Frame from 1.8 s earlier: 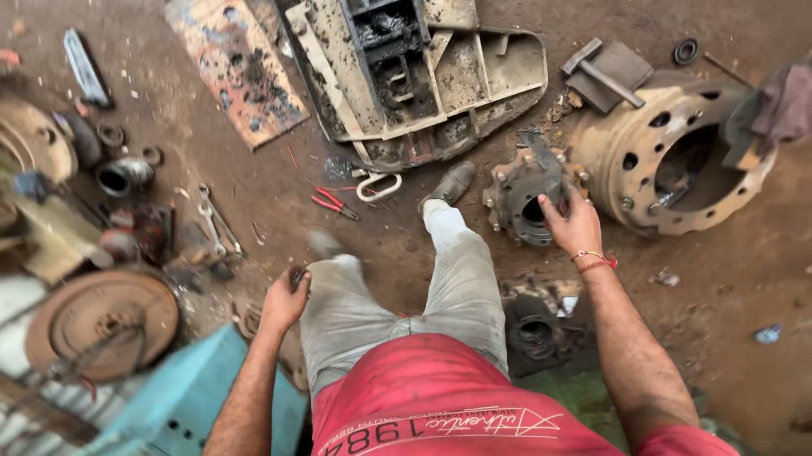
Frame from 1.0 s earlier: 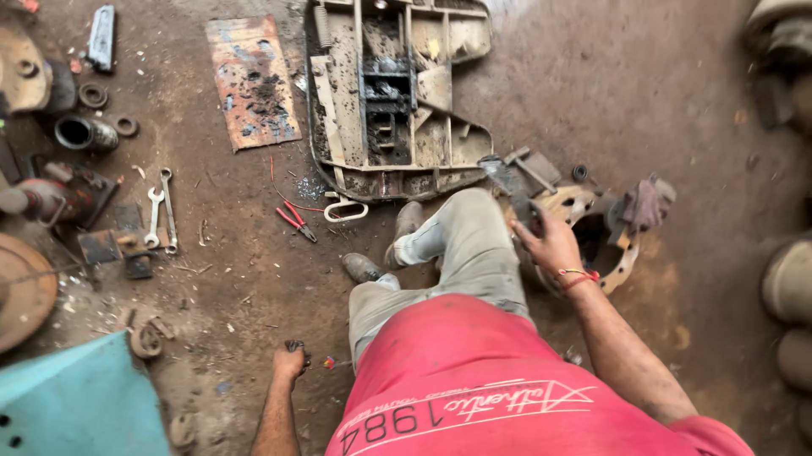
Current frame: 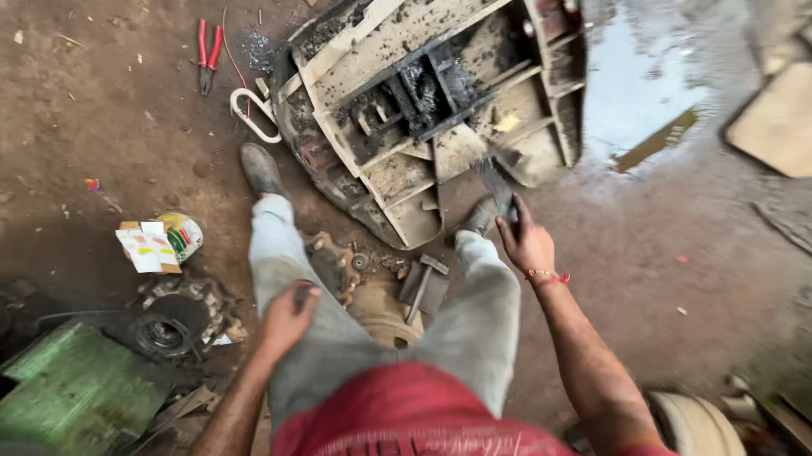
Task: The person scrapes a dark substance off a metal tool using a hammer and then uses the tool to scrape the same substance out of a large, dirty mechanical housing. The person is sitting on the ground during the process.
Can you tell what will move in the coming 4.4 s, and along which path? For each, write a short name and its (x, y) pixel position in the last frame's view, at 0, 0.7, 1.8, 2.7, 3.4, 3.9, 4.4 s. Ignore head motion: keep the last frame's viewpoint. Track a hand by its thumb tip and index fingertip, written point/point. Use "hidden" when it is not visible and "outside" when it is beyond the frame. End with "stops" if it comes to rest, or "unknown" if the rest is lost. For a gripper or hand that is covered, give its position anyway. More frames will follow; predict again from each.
flat metal scraper blade: (497, 190) (441, 159) (425, 147) (417, 129) (417, 136) (423, 145) (416, 124)
small dark metal part: (302, 296) (364, 221) (351, 219) stops
left hand: (314, 286)/(309, 282) (373, 218)/(373, 223) (360, 215)/(362, 223) stops
right hand: (498, 223)/(518, 195) (440, 176)/(455, 161) (439, 159)/(430, 162) (430, 144)/(425, 159) (431, 149)/(417, 155) (434, 152)/(421, 159) (431, 142)/(427, 153)

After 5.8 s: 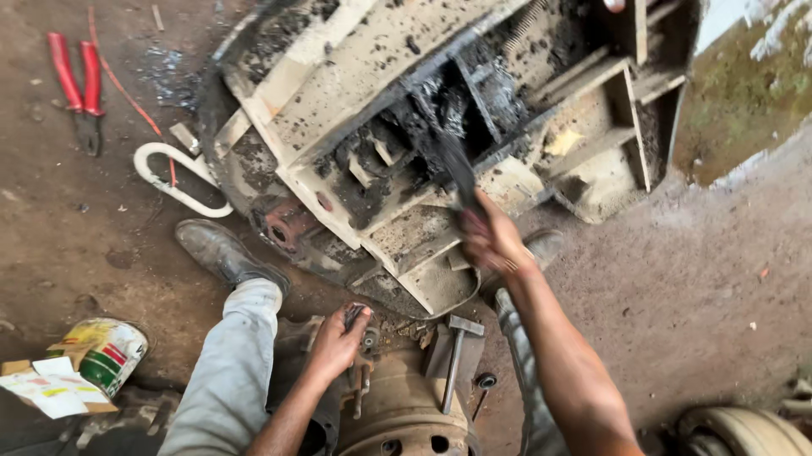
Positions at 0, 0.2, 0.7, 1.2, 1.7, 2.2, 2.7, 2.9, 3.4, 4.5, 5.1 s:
flat metal scraper blade: (457, 171) (469, 188) (435, 144) (498, 152) (459, 105) (455, 94) (459, 82) (470, 79) (466, 104) (440, 117) (450, 121)
small dark metal part: (353, 315) (348, 314) (353, 319) (352, 310) (352, 306) (350, 311) (353, 306) (348, 307) (343, 303) (341, 303) (356, 306)
right hand: (477, 195)/(467, 224) (493, 195)/(468, 202) (463, 164)/(468, 193) (495, 176)/(503, 183) (458, 106)/(450, 133) (439, 109)/(448, 125) (456, 98)/(482, 101) (474, 96)/(501, 109) (473, 125)/(483, 145) (458, 118)/(457, 131) (456, 137)/(447, 154)

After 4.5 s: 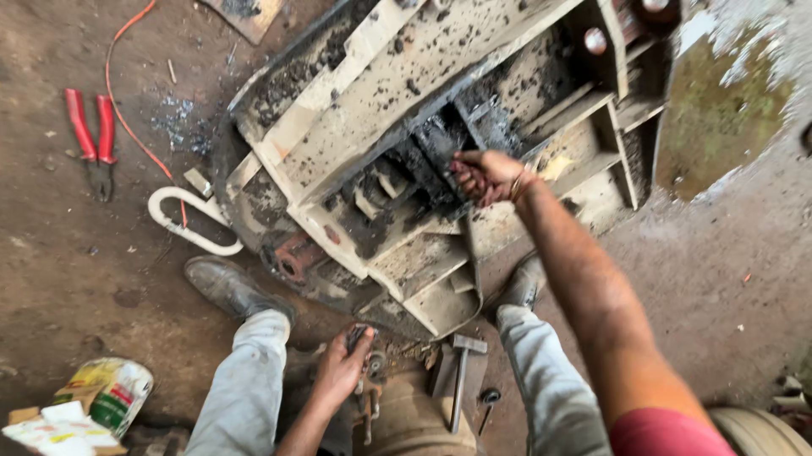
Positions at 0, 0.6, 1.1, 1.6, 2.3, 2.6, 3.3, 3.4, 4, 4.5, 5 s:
flat metal scraper blade: (441, 155) (451, 157) (409, 58) outside outside outside (375, 167) (449, 198) (493, 207) (466, 161) (471, 187)
small dark metal part: (355, 337) (369, 339) (360, 335) (304, 331) (297, 349) (297, 352) (332, 354) (342, 355) (385, 351) stops
left hand: (373, 332)/(375, 343) (382, 333)/(383, 344) (373, 332)/(369, 345) (316, 338)/(316, 352) (303, 354)/(308, 354) (304, 353)/(307, 359) (343, 351)/(342, 356) (355, 351)/(353, 357) (397, 348)/(390, 356) stops
right hand: (459, 154)/(458, 167) (457, 171)/(449, 187) (397, 125)/(408, 141) outside outside outside (380, 208)/(395, 192) (437, 223)/(454, 205) (487, 231)/(508, 207) (460, 192)/(473, 170) (472, 211)/(482, 208)

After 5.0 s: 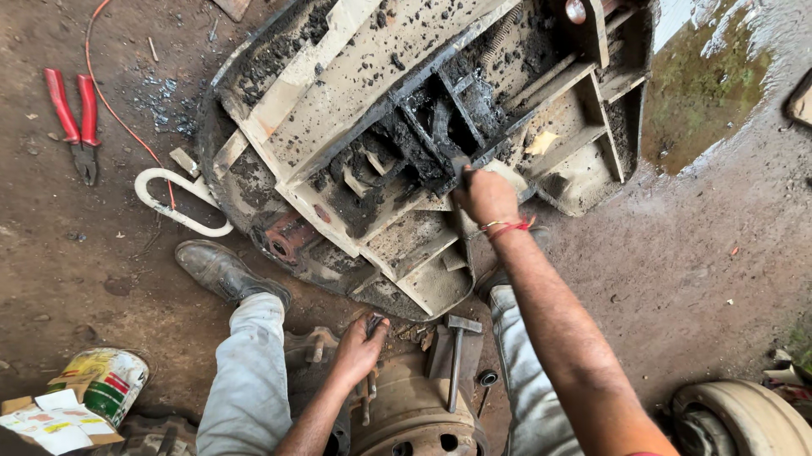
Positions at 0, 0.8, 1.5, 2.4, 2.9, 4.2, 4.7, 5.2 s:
flat metal scraper blade: (457, 162) (439, 80) (366, 110) (435, 223) (393, 121) outside outside (214, 12)
small dark metal part: (374, 326) (373, 320) (204, 128) hidden hidden (331, 333) (322, 327) (321, 321)
grease-stained rectangular board: (233, 8) (233, 8) (233, 8) hidden hidden (200, 26) stops
left hand: (386, 321)/(382, 334) (386, 318)/(381, 325) (213, 127)/(215, 133) unknown
right hand: (458, 186)/(469, 183) (454, 136)/(457, 116) (368, 169)/(379, 147) (427, 272)/(433, 253) (383, 178)/(403, 145) outside outside outside

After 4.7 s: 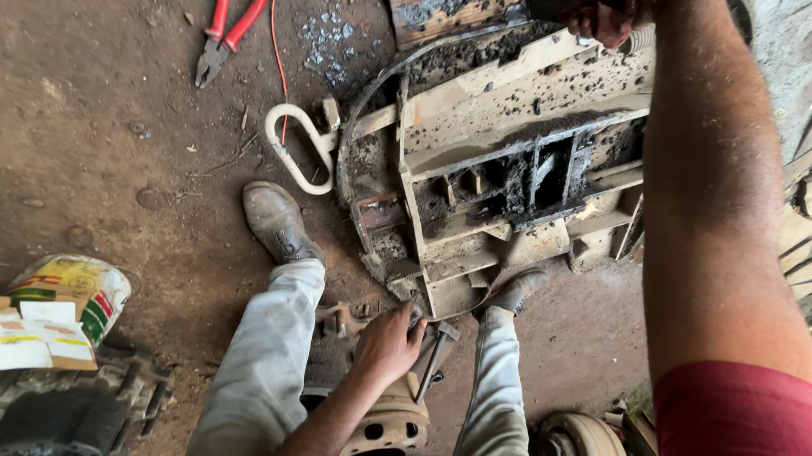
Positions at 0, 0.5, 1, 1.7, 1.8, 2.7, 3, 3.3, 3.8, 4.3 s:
flat metal scraper blade: (546, 8) (487, 20) (671, 26) (545, 25) (550, 36) (502, 65) (494, 168) (580, 249) (625, 211) (633, 195)
small dark metal part: (415, 318) (416, 313) (411, 323) (413, 325) (415, 328) (411, 322) (415, 324) (430, 325) stops
left hand: (423, 320)/(413, 323) (425, 319)/(416, 318) (421, 322)/(410, 322) (419, 330)/(410, 326) (419, 334)/(410, 330) (421, 328)/(410, 325) (423, 332)/(417, 324) (435, 328)/(436, 321) stops
right hand: (594, 14)/(590, 24) (548, 15)/(542, 18) (603, 37)/(643, 15) (520, 35)/(539, 18) (537, 43)/(554, 21) (478, 80)/(479, 83) (485, 209)/(486, 199) (572, 254)/(573, 249) (621, 234)/(624, 242) (627, 221)/(611, 236)

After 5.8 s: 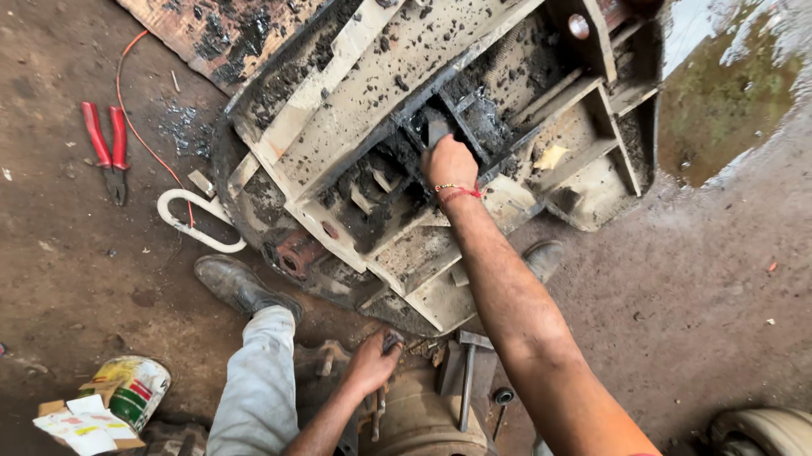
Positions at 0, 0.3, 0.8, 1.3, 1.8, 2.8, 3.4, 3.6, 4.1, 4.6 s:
flat metal scraper blade: (436, 129) (428, 139) (446, 137) (427, 132) (433, 134) (455, 90) (331, 2) (308, 5) (318, 7) (337, 22)
small dark metal part: (391, 341) (391, 342) (390, 341) (391, 342) (389, 341) (392, 338) (372, 335) (369, 336) (353, 339) (359, 343)
left hand: (399, 348)/(396, 346) (397, 347)/(396, 348) (394, 350)/(396, 347) (395, 349)/(397, 346) (395, 347)/(396, 343) (398, 343)/(395, 335) (376, 343)/(377, 339) (373, 343)/(375, 338) (361, 350)/(363, 340) (361, 351)/(364, 344)
right hand: (432, 152)/(444, 155) (433, 155)/(442, 158) (444, 154)/(455, 153) (429, 137)/(437, 150) (441, 137)/(458, 147) (475, 118)/(482, 92) (328, 42)/(342, 5) (310, 41)/(331, 7) (304, 23)/(323, 14) (345, 62)/(358, 16)

